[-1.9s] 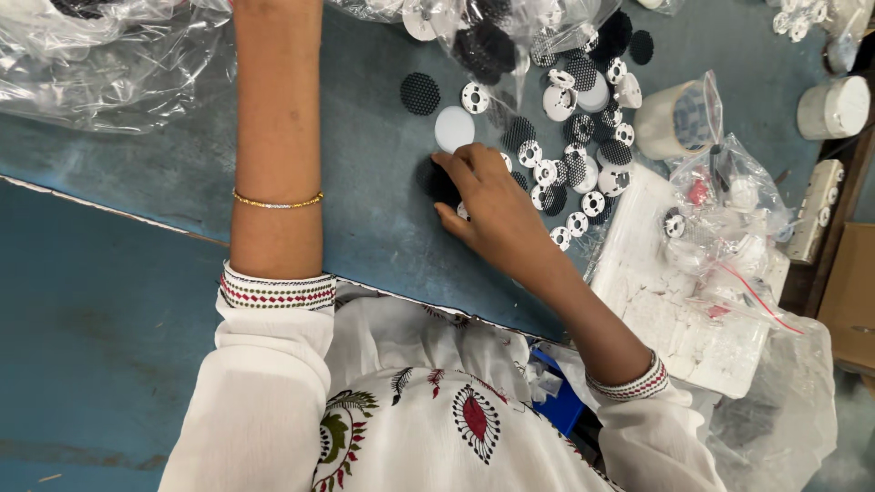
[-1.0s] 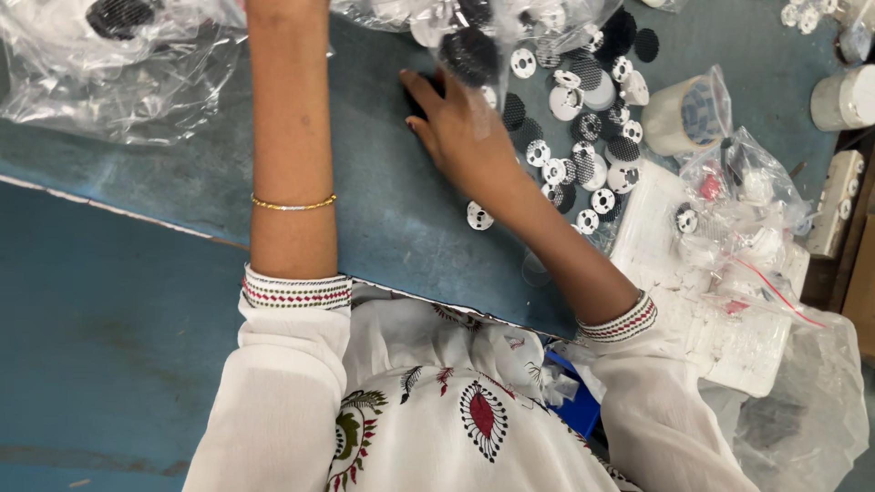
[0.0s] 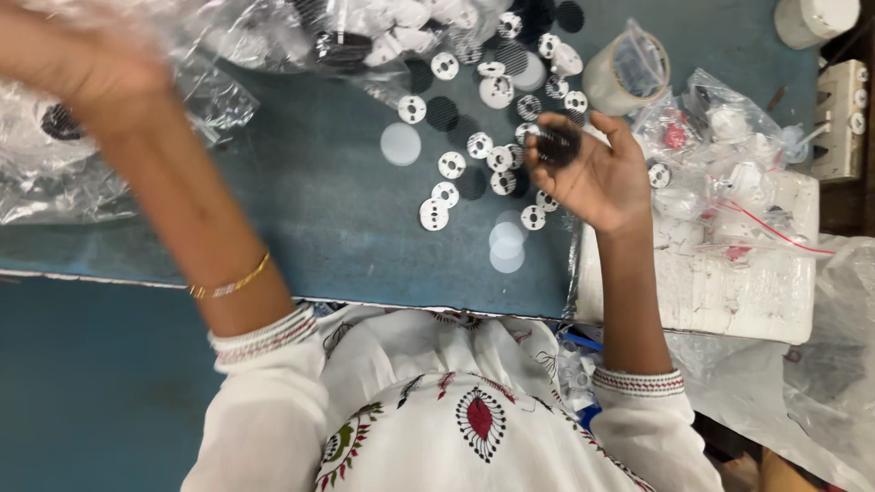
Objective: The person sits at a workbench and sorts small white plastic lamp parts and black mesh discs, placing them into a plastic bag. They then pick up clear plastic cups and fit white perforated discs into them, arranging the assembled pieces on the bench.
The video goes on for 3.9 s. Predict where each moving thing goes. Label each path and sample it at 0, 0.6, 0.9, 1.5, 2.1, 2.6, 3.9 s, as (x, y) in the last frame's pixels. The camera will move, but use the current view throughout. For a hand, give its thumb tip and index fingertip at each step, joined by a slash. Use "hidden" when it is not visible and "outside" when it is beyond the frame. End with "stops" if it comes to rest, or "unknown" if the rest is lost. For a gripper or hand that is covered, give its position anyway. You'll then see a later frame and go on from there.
clear plastic bag: (294, 41) (302, 179) (365, 185) (259, 185) (246, 157) (228, 183) (221, 188)
bunch of black mesh discs: (556, 144) (553, 182) (453, 191) (411, 192) (364, 192) stops
bunch of black mesh discs: hidden hidden hidden hidden (446, 110) (455, 101) (476, 175)
left hand: outside (252, 190)/(236, 159) (310, 181)/(298, 164) (79, 198)/(146, 245) (43, 172)/(91, 193) outside/(66, 217) outside/(48, 207)
right hand: (595, 112)/(543, 120) (543, 160)/(526, 161) (434, 198)/(405, 182) (379, 214)/(346, 172) (451, 129)/(450, 92) (441, 130)/(452, 94) (477, 204)/(476, 159)

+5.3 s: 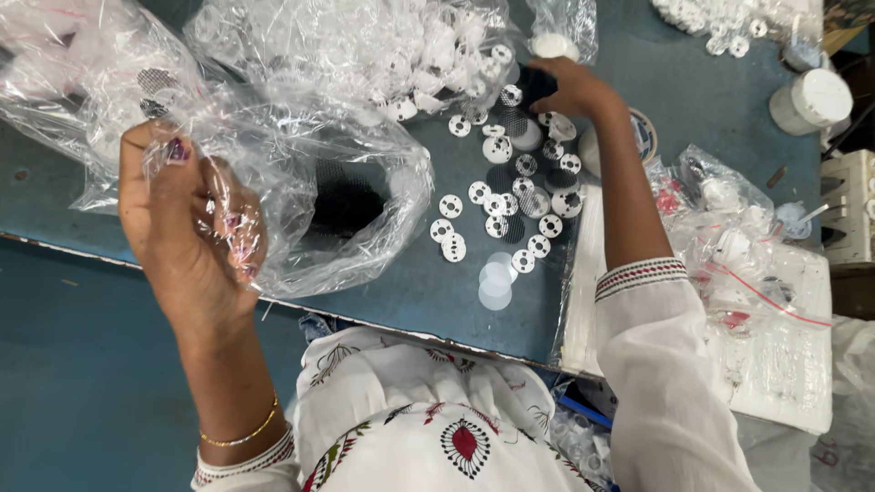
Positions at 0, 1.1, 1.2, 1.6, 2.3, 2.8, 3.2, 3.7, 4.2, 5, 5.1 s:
clear plastic bag: (314, 198) (302, 192) (300, 193) (314, 193) (335, 181) (328, 185) (324, 182) (318, 186) (313, 191) (320, 192) (321, 192)
bunch of black mesh discs: (536, 85) (524, 84) (527, 83) (570, 63) (501, 74) hidden hidden hidden hidden hidden hidden
bunch of black mesh discs: hidden hidden hidden hidden hidden (508, 103) (504, 98) (494, 93) (473, 93) (515, 133) (514, 132)
left hand: (176, 147)/(186, 159) (161, 150)/(171, 163) (161, 151)/(171, 164) (182, 147)/(180, 145) (214, 121)/(204, 118) (205, 137)/(194, 130) (196, 144)/(189, 136) (185, 144)/(180, 142) (173, 148)/(165, 143) (196, 147)/(191, 150) (197, 146)/(193, 149)
right hand: (531, 108)/(528, 50) (520, 109)/(524, 70) (526, 108)/(528, 71) (558, 95)/(557, 39) (479, 96)/(468, 75) (499, 122)/(522, 108) (492, 116)/(498, 95) (489, 97)/(485, 88) (469, 110)/(477, 102) (512, 157)/(517, 123) (511, 156)/(517, 122)

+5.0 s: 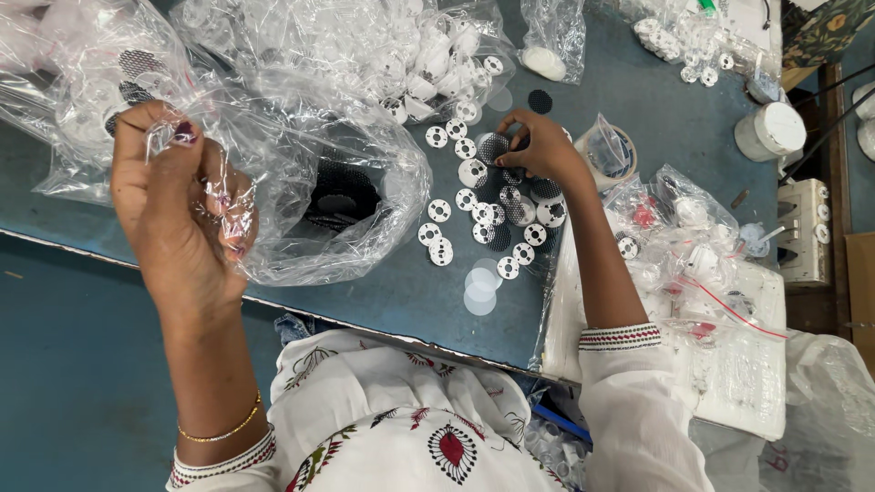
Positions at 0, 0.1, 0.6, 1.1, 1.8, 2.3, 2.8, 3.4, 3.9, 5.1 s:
clear plastic bag: (314, 189) (315, 189) (317, 189) (323, 190) (318, 194) (304, 201) (306, 200) (301, 205) (305, 202) (296, 202)
bunch of black mesh discs: (503, 144) (502, 142) (527, 132) (527, 107) (483, 95) hidden hidden hidden hidden hidden
bunch of black mesh discs: hidden hidden hidden hidden hidden (530, 102) (517, 143) (543, 127) (535, 150) (540, 156)
left hand: (188, 133)/(181, 136) (188, 132)/(184, 136) (187, 132)/(183, 136) (199, 128)/(189, 130) (190, 137)/(180, 133) (177, 146)/(168, 136) (180, 144)/(176, 148) (173, 150)/(172, 152) (179, 144)/(172, 140) (166, 149)/(162, 149)
right hand: (499, 167)/(505, 134) (499, 166)/(506, 133) (521, 138)/(523, 133) (525, 115)/(519, 110) (473, 102)/(459, 88) (517, 105)/(534, 89) (515, 166)/(500, 129) (532, 150)/(529, 114) (531, 164)/(540, 136) (533, 172)/(535, 148)

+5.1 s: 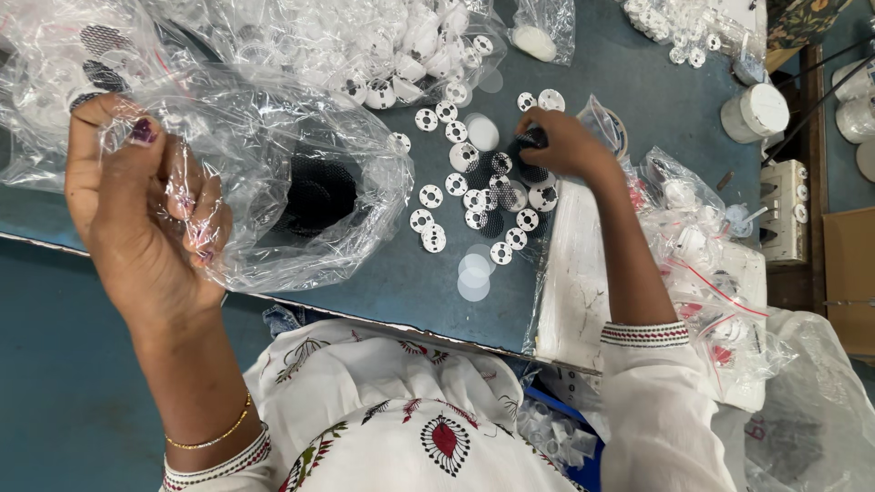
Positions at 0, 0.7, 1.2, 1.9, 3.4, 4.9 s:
clear plastic bag: (287, 187) (291, 188) (303, 183) (317, 186) (308, 182) (264, 182)
bunch of black mesh discs: (530, 139) (508, 150) (505, 121) (344, 203) hidden hidden
bunch of black mesh discs: hidden hidden hidden hidden (512, 186) (477, 239)
left hand: (145, 132)/(140, 132) (153, 135)/(148, 126) (166, 126)/(158, 118) (213, 110)/(209, 111) (179, 117)/(178, 139) (89, 158)/(127, 218)
right hand: (524, 155)/(525, 131) (518, 166)/(509, 135) (514, 129)/(516, 115) (391, 201)/(365, 161) (508, 180)/(510, 161) (451, 259)/(482, 240)

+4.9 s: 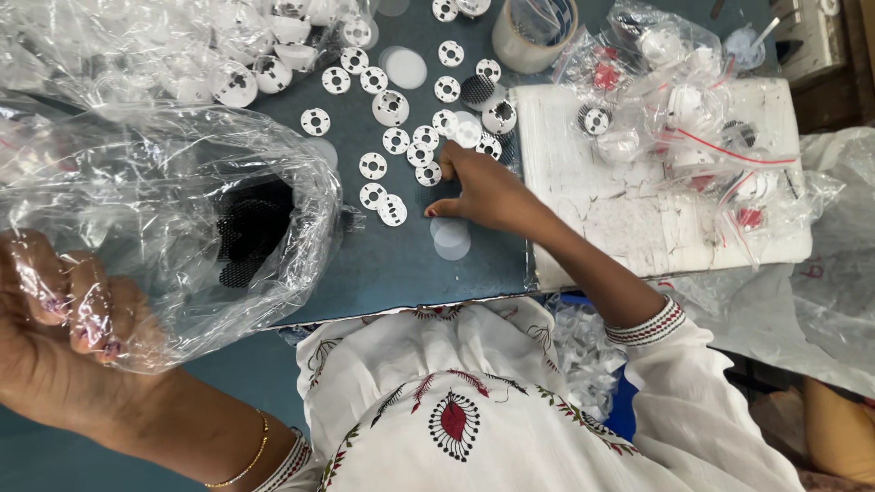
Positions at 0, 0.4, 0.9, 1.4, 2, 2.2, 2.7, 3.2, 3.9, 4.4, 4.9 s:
clear plastic bag: (178, 225) (178, 226) hidden hidden (192, 215) (198, 217) (194, 211) (194, 214) (194, 219) stops
bunch of black mesh discs: (448, 184) (516, 70) hidden hidden (544, 69) (524, 71) (548, 95) (521, 69) (497, 91) (546, 79) (540, 111)
translucent white disc: hidden hidden hidden hidden (511, 97) (475, 102) (473, 99) hidden hidden hidden hidden
round white plastic lamp cap: (499, 116) (499, 116) (499, 116) (499, 116) (499, 116) (499, 116) (499, 116) (466, 78) (426, 62) stops
left hand: outside/(45, 324) outside/(32, 293) unknown
right hand: (429, 215)/(454, 183) (500, 85)/(501, 68) (452, 94)/(468, 72) (458, 79)/(464, 78) (515, 61)/(526, 81) (484, 78)/(511, 80) (522, 107)/(517, 94) (498, 79)/(493, 62) (476, 109)/(502, 81) (542, 57)/(539, 63) (519, 123)/(508, 101)

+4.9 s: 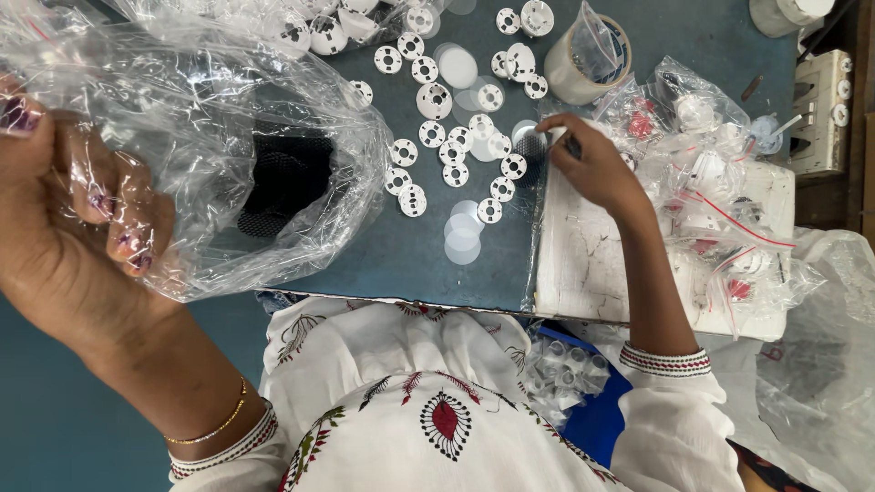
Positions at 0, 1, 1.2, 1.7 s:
clear plastic bag: (219, 164) (219, 170) (213, 157) (168, 177)
bunch of black mesh discs: (570, 145) (507, 93) (250, 220) (231, 186)
left hand: (33, 138)/(65, 171) (37, 122)/(26, 114) (47, 117)/(29, 109) outside
right hand: (548, 151)/(542, 127) (484, 125)/(465, 73) (269, 243)/(224, 183) (463, 10)/(472, 14)

